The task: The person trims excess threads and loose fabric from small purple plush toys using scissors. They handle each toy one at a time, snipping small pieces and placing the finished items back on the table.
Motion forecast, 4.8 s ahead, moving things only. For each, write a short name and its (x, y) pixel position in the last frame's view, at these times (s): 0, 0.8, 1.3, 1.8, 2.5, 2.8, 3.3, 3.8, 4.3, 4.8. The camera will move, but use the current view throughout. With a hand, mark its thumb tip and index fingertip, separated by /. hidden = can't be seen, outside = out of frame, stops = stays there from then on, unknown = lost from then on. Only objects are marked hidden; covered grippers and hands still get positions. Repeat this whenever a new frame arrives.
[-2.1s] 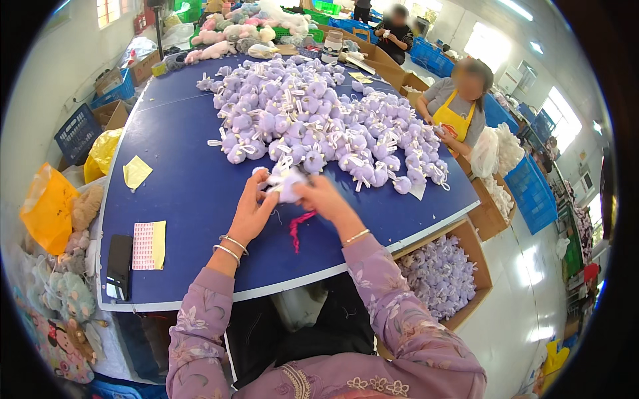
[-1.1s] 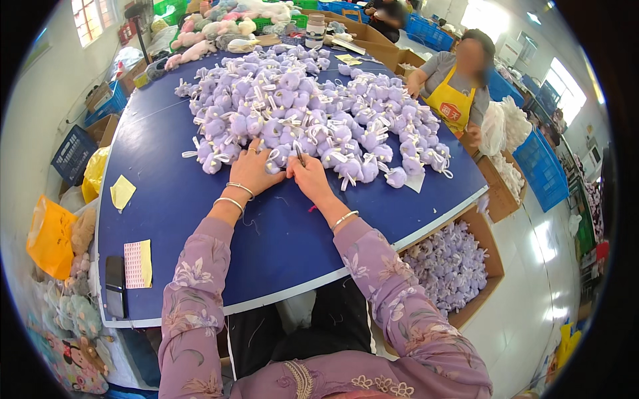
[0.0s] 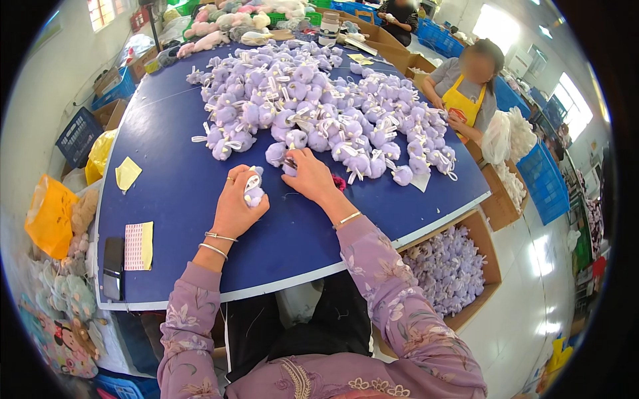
bunch of purple plush toys with white loops: (254, 190) (256, 193) (249, 188) (269, 203) (262, 201) (261, 200) (265, 202) (267, 203) (257, 198) (261, 203)
small purple plush toy: (291, 167) (275, 188) (277, 174) (275, 170) (278, 170) (276, 171) (273, 170) (271, 170) (264, 169) (276, 183)
left hand: (263, 197)/(256, 179) (271, 193)/(267, 181) (261, 190)/(258, 180) (278, 209)/(281, 186) (271, 201)/(277, 177) (272, 202)/(275, 178) (279, 207)/(279, 179) (280, 209)/(281, 180) (268, 197)/(270, 174) (273, 204)/(277, 188)
right hand: (286, 176)/(290, 157) (271, 174)/(263, 177) (280, 162)/(275, 165) (282, 162)/(275, 169) (272, 180)/(277, 162) (280, 174)/(277, 174) (278, 176)/(273, 176) (275, 175)/(278, 180) (273, 177)/(279, 185) (280, 169)/(279, 172)

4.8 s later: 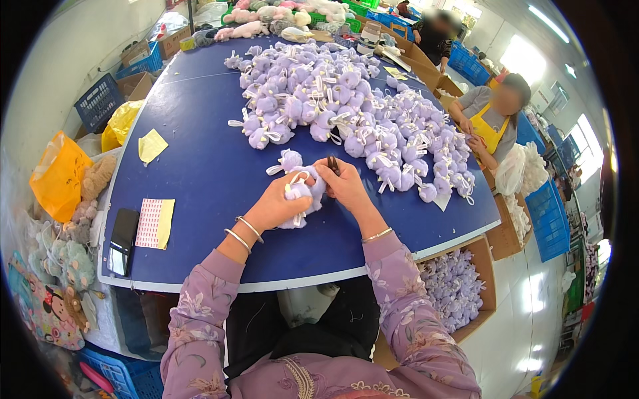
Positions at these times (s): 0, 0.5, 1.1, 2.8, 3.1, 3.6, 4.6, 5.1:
small dark scissors with pink ribbon: (332, 166) (334, 166) (326, 174) (333, 170) (331, 173) (339, 166) (344, 161) (357, 153)
bunch of purple plush toys with white loops: (296, 198) (294, 194) (292, 191) (294, 193) (294, 195) (299, 197) (298, 200) (280, 188)
small purple plush toy: (312, 181) (307, 175) (304, 165) (314, 162) (313, 168) (310, 167) (314, 172) (323, 156)
left hand: (308, 201)/(312, 185) (307, 195)/(306, 181) (302, 191)/(303, 170) (305, 195)/(307, 176) (304, 197)/(307, 173) (309, 200)/(310, 186) (310, 204)/(309, 193) (289, 186)/(291, 176)
right hand: (317, 167)/(314, 170) (319, 171)/(317, 171) (311, 180)/(310, 182) (319, 175)/(319, 182) (320, 181)/(319, 185) (323, 170)/(323, 170) (328, 162)/(325, 165) (343, 154)/(339, 162)

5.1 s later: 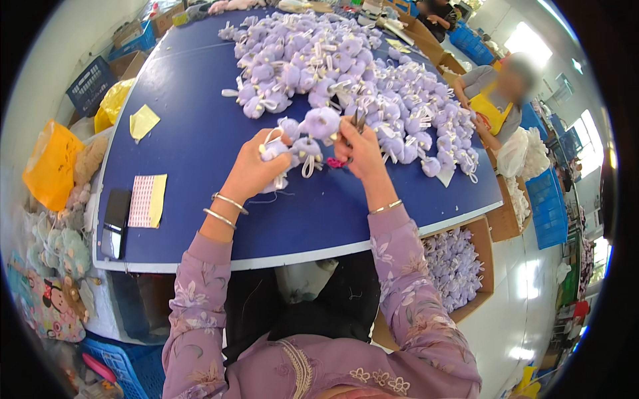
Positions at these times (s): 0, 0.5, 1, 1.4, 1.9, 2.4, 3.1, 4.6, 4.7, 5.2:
small dark scissors with pink ribbon: (358, 122) (348, 130) (389, 134) (364, 136) (331, 139) (331, 146) (350, 129) (334, 137) (329, 146) (329, 140)
bunch of purple plush toys with white loops: (276, 158) (277, 162) (270, 152) (269, 154) (275, 160) (271, 164) (267, 159) (294, 178) (298, 183) (291, 175)
small purple plush toy: (307, 152) (307, 152) (307, 152) (302, 150) (311, 146) (305, 139) (299, 130) (316, 144) (311, 146) (299, 141)
left hand: (285, 155)/(287, 145) (291, 158)/(298, 132) (277, 142)/(283, 133) (282, 148)/(284, 138) (286, 155)/(293, 144) (279, 151)/(294, 141) (273, 145)/(290, 127) (302, 183)/(312, 154) (305, 187)/(317, 165) (299, 176)/(304, 159)
right hand: (343, 122)/(339, 131) (340, 124)/(330, 135) (390, 117)/(376, 110) (308, 154)/(311, 139) (320, 143)/(321, 152) (324, 131)/(317, 142) (333, 132)/(327, 134) (320, 138)/(321, 149) (313, 147)/(317, 157) (312, 142)/(307, 133)

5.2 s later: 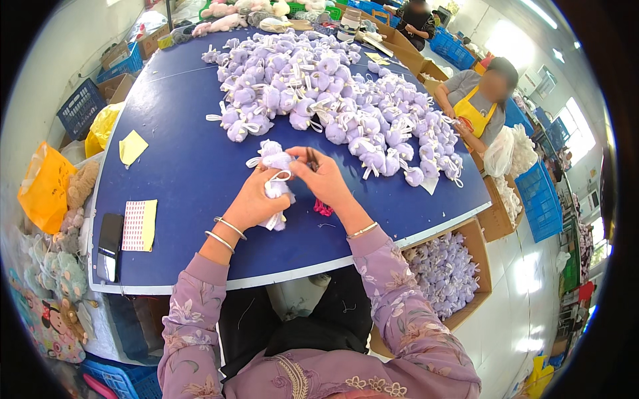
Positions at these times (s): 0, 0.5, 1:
right hand: (294, 162)/(290, 154) (293, 163)/(293, 164) (299, 159)/(298, 166)

